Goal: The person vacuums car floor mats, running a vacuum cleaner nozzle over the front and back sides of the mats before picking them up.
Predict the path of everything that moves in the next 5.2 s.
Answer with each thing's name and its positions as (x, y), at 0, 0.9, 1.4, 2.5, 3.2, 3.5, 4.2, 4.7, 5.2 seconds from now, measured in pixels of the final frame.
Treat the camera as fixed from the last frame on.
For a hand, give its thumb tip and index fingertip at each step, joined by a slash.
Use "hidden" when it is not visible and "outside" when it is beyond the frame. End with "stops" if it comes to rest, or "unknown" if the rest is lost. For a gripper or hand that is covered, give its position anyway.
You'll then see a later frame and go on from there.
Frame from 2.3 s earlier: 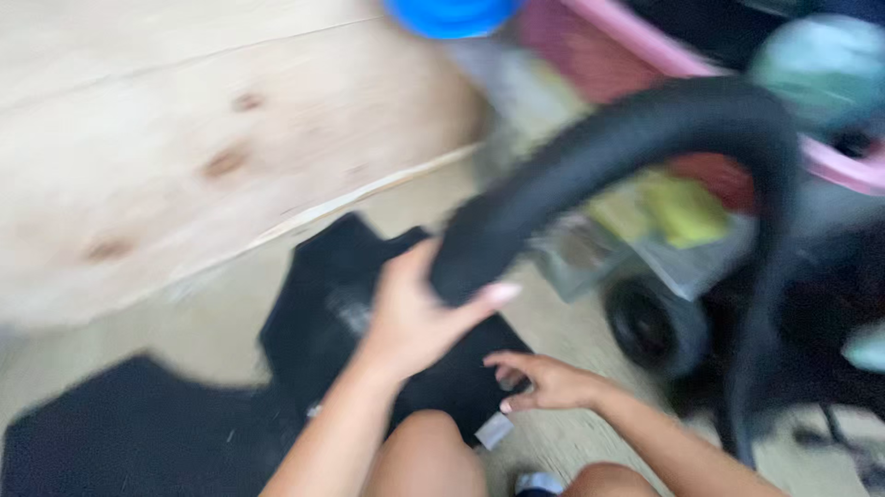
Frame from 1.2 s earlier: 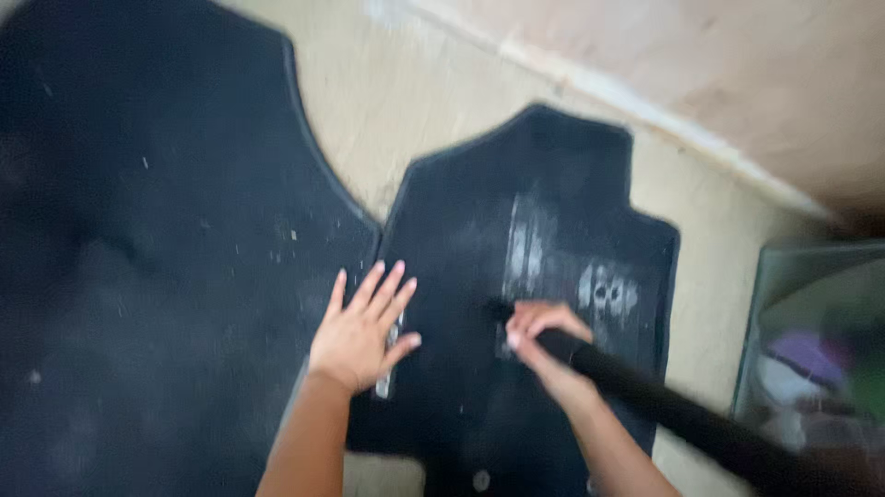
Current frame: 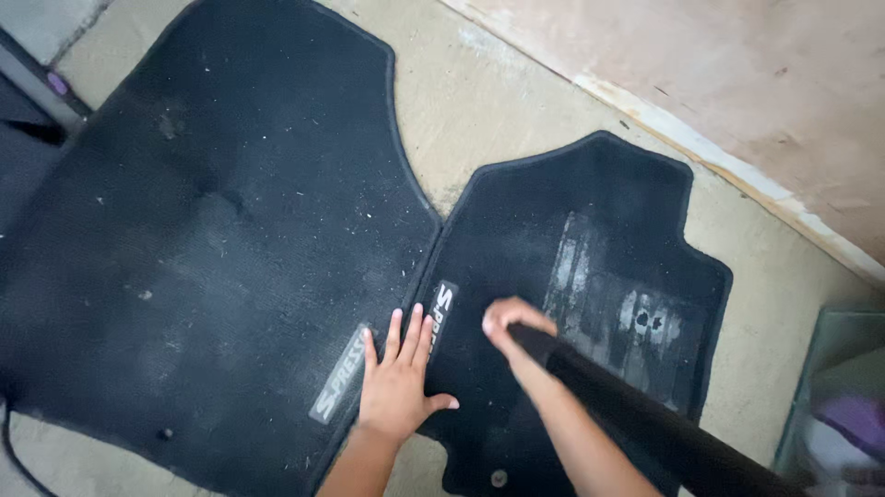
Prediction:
black vacuum hose with nozzle: (622, 407) (667, 301) (654, 374) (656, 307) (696, 493) (735, 422) (736, 378) (713, 327) (718, 247)
left hand: (458, 410)/(426, 310) (462, 422)/(437, 312) (468, 422)/(444, 305) (440, 423)/(448, 306) (450, 452)/(482, 337) (444, 444)/(478, 328) (505, 381)/(505, 264) stops
right hand: (487, 319)/(497, 330) (509, 304)/(516, 309) (473, 347)/(487, 355) (501, 323)/(501, 343) (505, 460)/(523, 468) (522, 413)/(527, 428) (552, 332)/(562, 336) (556, 281)/(569, 293) (557, 204)/(563, 218)

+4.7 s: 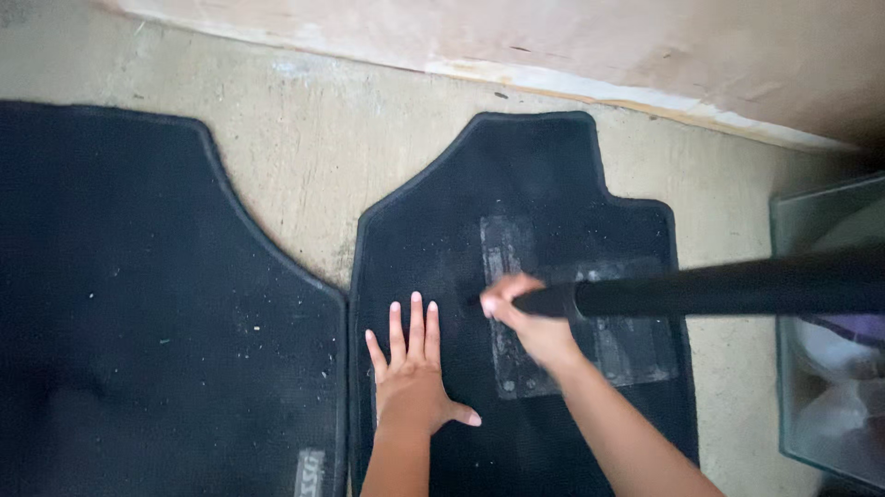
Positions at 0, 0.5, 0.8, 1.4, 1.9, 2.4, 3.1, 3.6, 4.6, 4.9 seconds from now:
black vacuum hose with nozzle: (664, 294) (638, 200) (634, 238) (677, 206) (715, 351) (727, 357) (756, 482) (739, 437) (685, 446) (667, 416)
left hand: (474, 433)/(426, 303) (478, 427)/(427, 300) (476, 433)/(428, 304) (476, 426)/(427, 298) (475, 403)/(423, 301) outside/(477, 388) outside/(479, 397) outside/(472, 404) outside/(436, 407) outside/(432, 405)
right hand: (487, 302)/(505, 311) (456, 216)/(468, 228) (434, 255)/(446, 263) (520, 229)/(518, 236) (532, 397)/(545, 403) (541, 389)/(553, 394) outside outside outside (487, 484)/(499, 494)

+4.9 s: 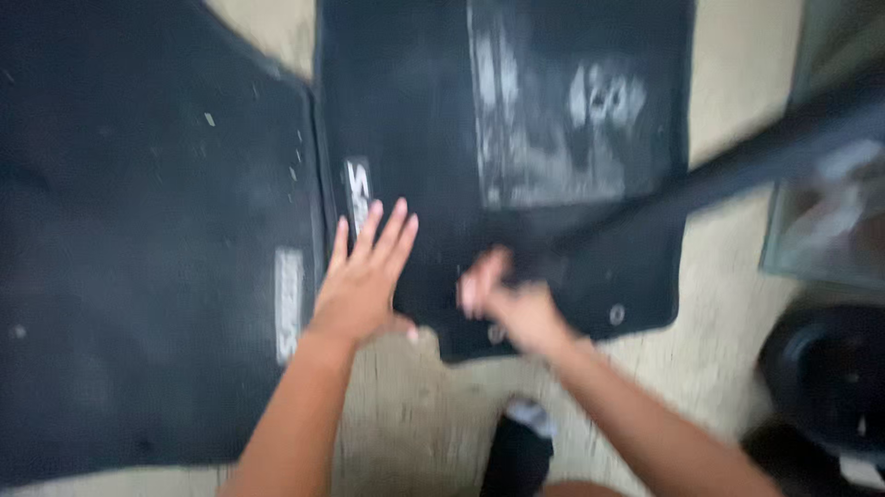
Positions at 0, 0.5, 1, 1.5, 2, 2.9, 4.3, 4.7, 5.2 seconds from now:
black vacuum hose with nozzle: (657, 210) (653, 216) (699, 272) (745, 277) (731, 201) (716, 19) (773, 125) outside (779, 66)
left hand: (411, 338)/(413, 212) (409, 340)/(412, 215) (465, 332)/(450, 211) (500, 328)/(512, 202) (499, 320)/(509, 197) (501, 216)/(468, 89) (506, 209)/(473, 81) (507, 212)/(473, 84) (506, 216)/(476, 96)
right hand: (468, 290)/(480, 297) (465, 292)/(488, 297) (499, 302)/(518, 304) (542, 318)/(566, 322) (542, 238)/(563, 243) outside (587, 143)/(609, 152) (595, 28)/(611, 48) (602, 85)/(601, 106)

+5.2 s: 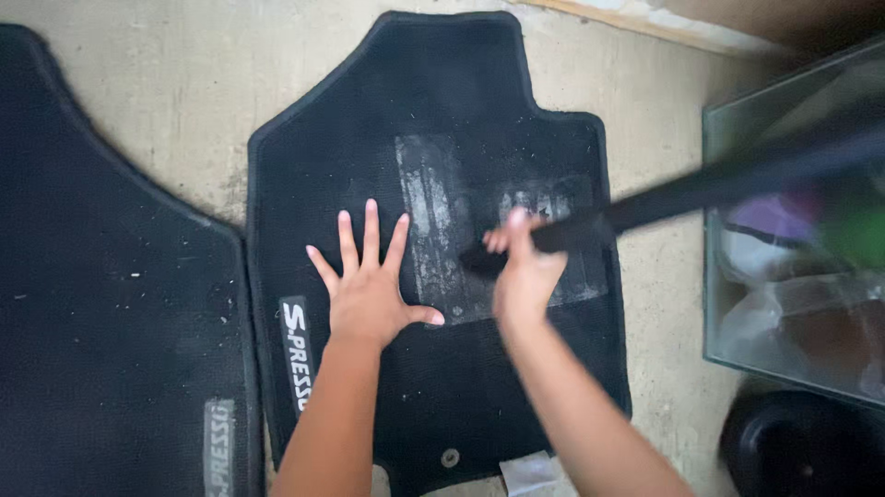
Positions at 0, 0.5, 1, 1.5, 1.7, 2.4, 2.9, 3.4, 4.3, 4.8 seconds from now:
black vacuum hose with nozzle: (664, 202) (534, 376) (614, 334) (659, 309) (639, 312) (618, 388) (526, 380) (519, 355) (516, 295) (520, 329)
left hand: (441, 336)/(403, 221) (437, 346)/(396, 229) (438, 341)/(397, 223) (537, 328)/(514, 260) (547, 319)/(550, 292) (424, 305)/(381, 209) (419, 339)/(383, 223) (408, 287)/(383, 238) stops
right hand: (516, 213)/(519, 231) (465, 357)/(469, 320) (498, 298)/(521, 278) (547, 297)/(569, 262) (751, 332)/(747, 338) (508, 360)/(531, 361) (462, 343)/(479, 345) (495, 333)/(512, 325) (497, 286)/(483, 301) (520, 341)/(514, 312)

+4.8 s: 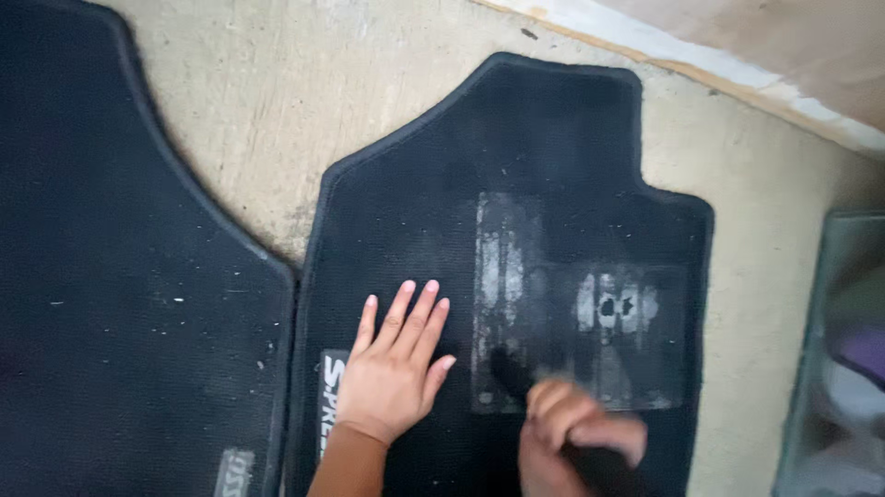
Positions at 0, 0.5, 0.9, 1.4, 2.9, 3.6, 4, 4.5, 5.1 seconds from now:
black vacuum hose with nozzle: (588, 456) (727, 339) (690, 438) (578, 411) (510, 454) (436, 402) (586, 481) outside (595, 435)
left hand: (450, 356)/(442, 298) (456, 351)/(444, 289) (447, 330)/(424, 270) (448, 332)/(421, 268) (366, 341)/(327, 272) (362, 341)/(330, 272) (366, 340)/(336, 275) (480, 345)/(479, 293) (490, 347)/(483, 292)
right hand: (586, 470)/(585, 432) (577, 257)/(552, 253) (577, 351)/(536, 334) (535, 361)/(500, 353) (467, 432)/(461, 399) (374, 356)/(383, 362) (504, 412)/(498, 394) (585, 428)/(552, 403) (587, 422)/(550, 398)

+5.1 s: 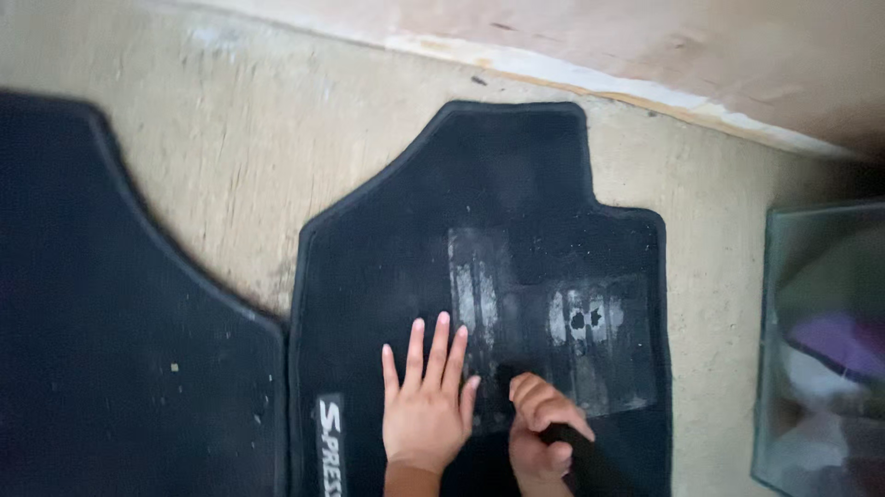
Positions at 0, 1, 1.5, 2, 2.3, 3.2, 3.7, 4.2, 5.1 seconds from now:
black vacuum hose with nozzle: (578, 456) (706, 255) (680, 346) (699, 245) (708, 242) (613, 477) (744, 336) outside (751, 358)
left hand: (476, 380)/(463, 329) (473, 388)/(458, 336) (477, 330)/(452, 281) (481, 288)/(460, 228) (481, 286)/(458, 231) (487, 344)/(484, 293) (495, 363)/(491, 319) (502, 362)/(493, 317) (504, 365)/(492, 318)
right hand: (568, 445)/(536, 423) (581, 206)/(547, 221) (539, 213)/(517, 215) (548, 164)/(536, 184) (564, 174)/(556, 193) (554, 390)/(543, 393) (580, 250)/(570, 266) (630, 426)/(610, 432) (654, 326)/(612, 307)

